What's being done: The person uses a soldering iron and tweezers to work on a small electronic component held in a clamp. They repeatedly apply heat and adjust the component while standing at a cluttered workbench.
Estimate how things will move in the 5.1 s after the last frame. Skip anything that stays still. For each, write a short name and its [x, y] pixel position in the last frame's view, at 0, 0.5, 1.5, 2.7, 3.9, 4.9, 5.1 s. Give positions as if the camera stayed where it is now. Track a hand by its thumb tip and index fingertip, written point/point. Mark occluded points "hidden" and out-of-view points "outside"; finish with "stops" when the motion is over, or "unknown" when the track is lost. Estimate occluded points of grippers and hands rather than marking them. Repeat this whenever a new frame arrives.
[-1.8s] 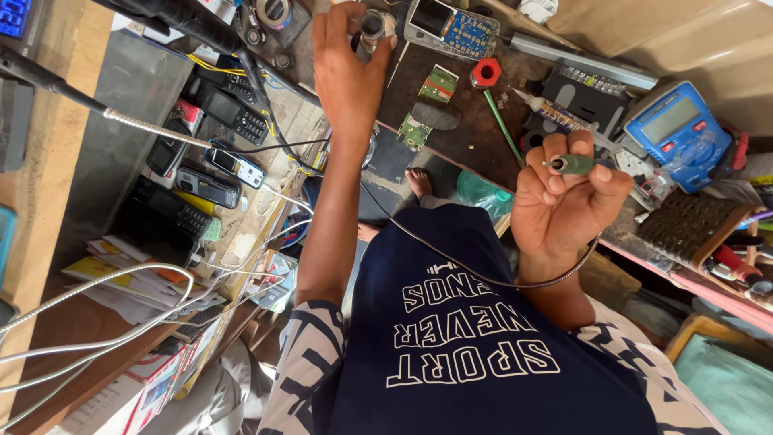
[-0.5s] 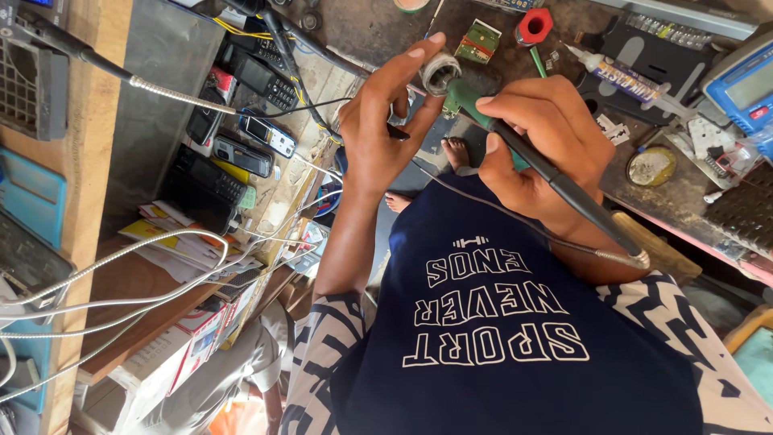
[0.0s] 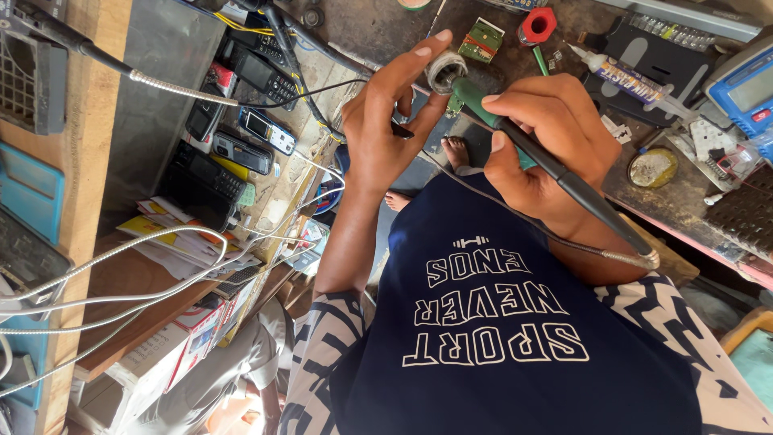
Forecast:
green and black soldering iron: [537, 156] [540, 150] [660, 130] [542, 190] [536, 129] [560, 157] [569, 175]
black tweezers: [401, 129] [402, 126] [337, 66] [461, 181] [470, 143] [466, 151] [464, 152]
small round metal cup: [446, 73] [446, 69] [362, 23] hidden hidden hidden hidden
left hand: [449, 86]/[421, 54] [448, 86]/[423, 51] [381, 39]/[337, 4] [458, 175]/[457, 153] [484, 149]/[468, 141] [480, 156]/[471, 148] [477, 152]/[470, 145]
right hand: [487, 128]/[494, 102] [503, 130]/[510, 101] [703, 132]/[678, 129] [504, 205]/[524, 191] [513, 133]/[518, 109] [558, 189]/[561, 139] [559, 179]/[572, 154]

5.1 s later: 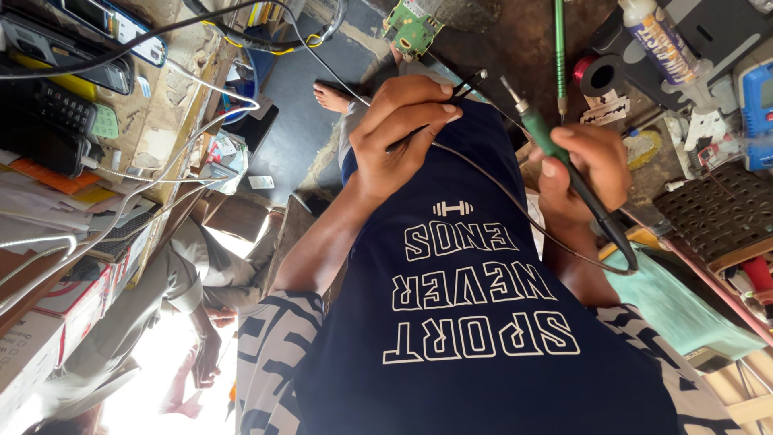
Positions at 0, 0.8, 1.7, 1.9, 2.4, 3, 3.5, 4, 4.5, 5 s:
black tweezers: [437, 112] [452, 115] [463, 103] stops
left hand: [453, 114]/[448, 107] [451, 140]/[459, 107] [455, 130]/[467, 109] [454, 130]/[466, 109] [453, 130]/[465, 109] [456, 126]/[466, 109] [455, 130]/[467, 108] stops
right hand: [551, 166]/[569, 132] [530, 143]/[558, 124] stops

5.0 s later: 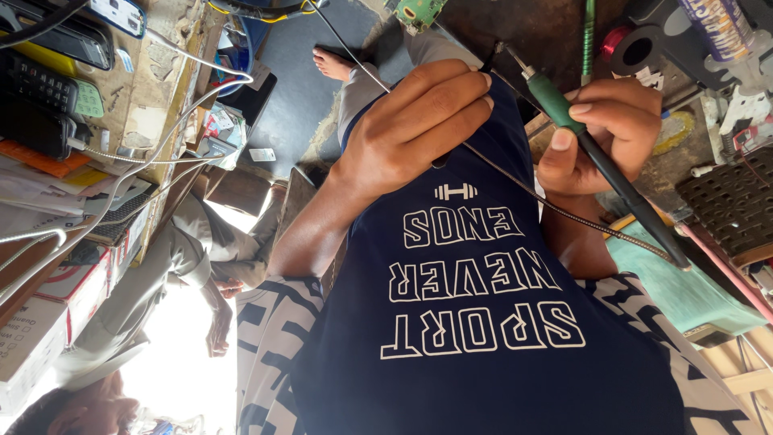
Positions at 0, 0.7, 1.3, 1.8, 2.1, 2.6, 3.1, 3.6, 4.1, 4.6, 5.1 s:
left hand: [466, 123]/[480, 97] [469, 121]/[483, 98] [468, 120]/[482, 96] [471, 104]/[474, 92] stops

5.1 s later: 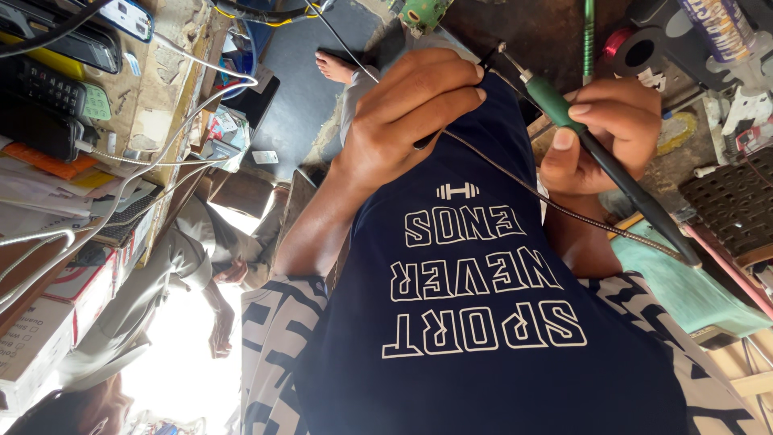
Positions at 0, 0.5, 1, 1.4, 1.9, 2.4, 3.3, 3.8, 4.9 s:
green and black soldering iron: [591, 143] [593, 144] [593, 143] [593, 142] [593, 140] [595, 143] [596, 142] [603, 143] [698, 76]
black tweezers: [475, 75] [477, 75] [477, 74] [478, 74] [478, 74] [479, 75] [478, 76] [472, 80] [438, 210]
left hand: [477, 102]/[479, 88] [475, 103]/[478, 89] [476, 103]/[479, 90] [475, 103]/[480, 90] [476, 102]/[479, 91] [481, 101]/[481, 89] [480, 102]/[480, 92] [478, 104]/[475, 90] [454, 223]/[449, 212]
right hand: [554, 128]/[586, 105] [557, 128]/[589, 105] [557, 128]/[590, 105] [557, 125]/[587, 102] [557, 128]/[587, 102] [560, 128]/[590, 102] [560, 129]/[591, 101] [573, 135]/[605, 109] [652, 76]/[656, 75]

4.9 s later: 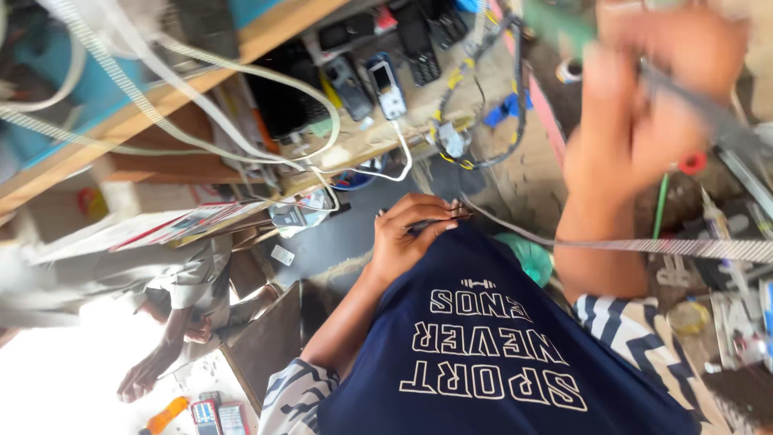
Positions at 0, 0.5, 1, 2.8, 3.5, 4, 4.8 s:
black tweezers: [437, 214] [412, 232] [361, 210] hidden [498, 173] [524, 127] [515, 115]
hot air gun: hidden hidden hidden hidden [325, 139] [428, 65] [441, 59]
left hand: [453, 226]/[448, 215] [428, 232]/[423, 226] [385, 209]/[353, 187] outside [370, 122]/[353, 117] [444, 66]/[423, 53] [452, 59]/[431, 45]

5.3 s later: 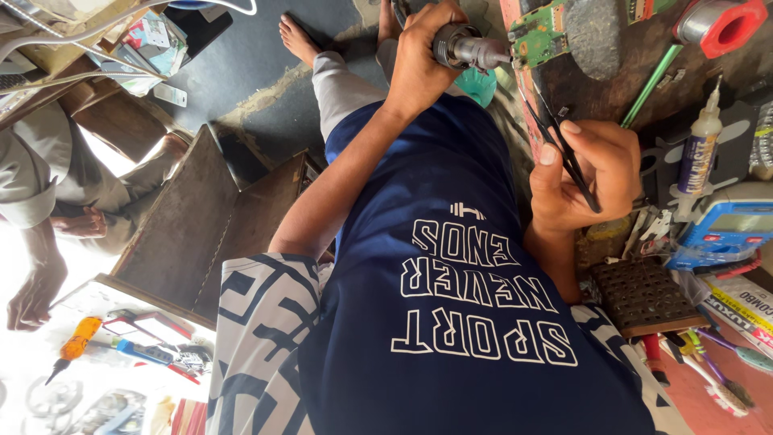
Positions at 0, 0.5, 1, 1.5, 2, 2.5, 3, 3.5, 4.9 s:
black tweezers: [560, 147] [562, 146] [554, 187] [527, 343] [542, 260] [553, 192] outside outside outside
hot air gun: [463, 47] [464, 47] [452, 104] [449, 296] [452, 230] [455, 156] outside outside outside
left hand: [472, 51]/[463, 28] [475, 50]/[464, 28] [465, 109]/[456, 85] [465, 289]/[459, 280] [461, 305]/[451, 294] [472, 168]/[465, 151] outside outside outside
right hand: [549, 141]/[572, 126] [548, 140]/[569, 124] [539, 168]/[552, 156] [555, 253]/[560, 227] unknown

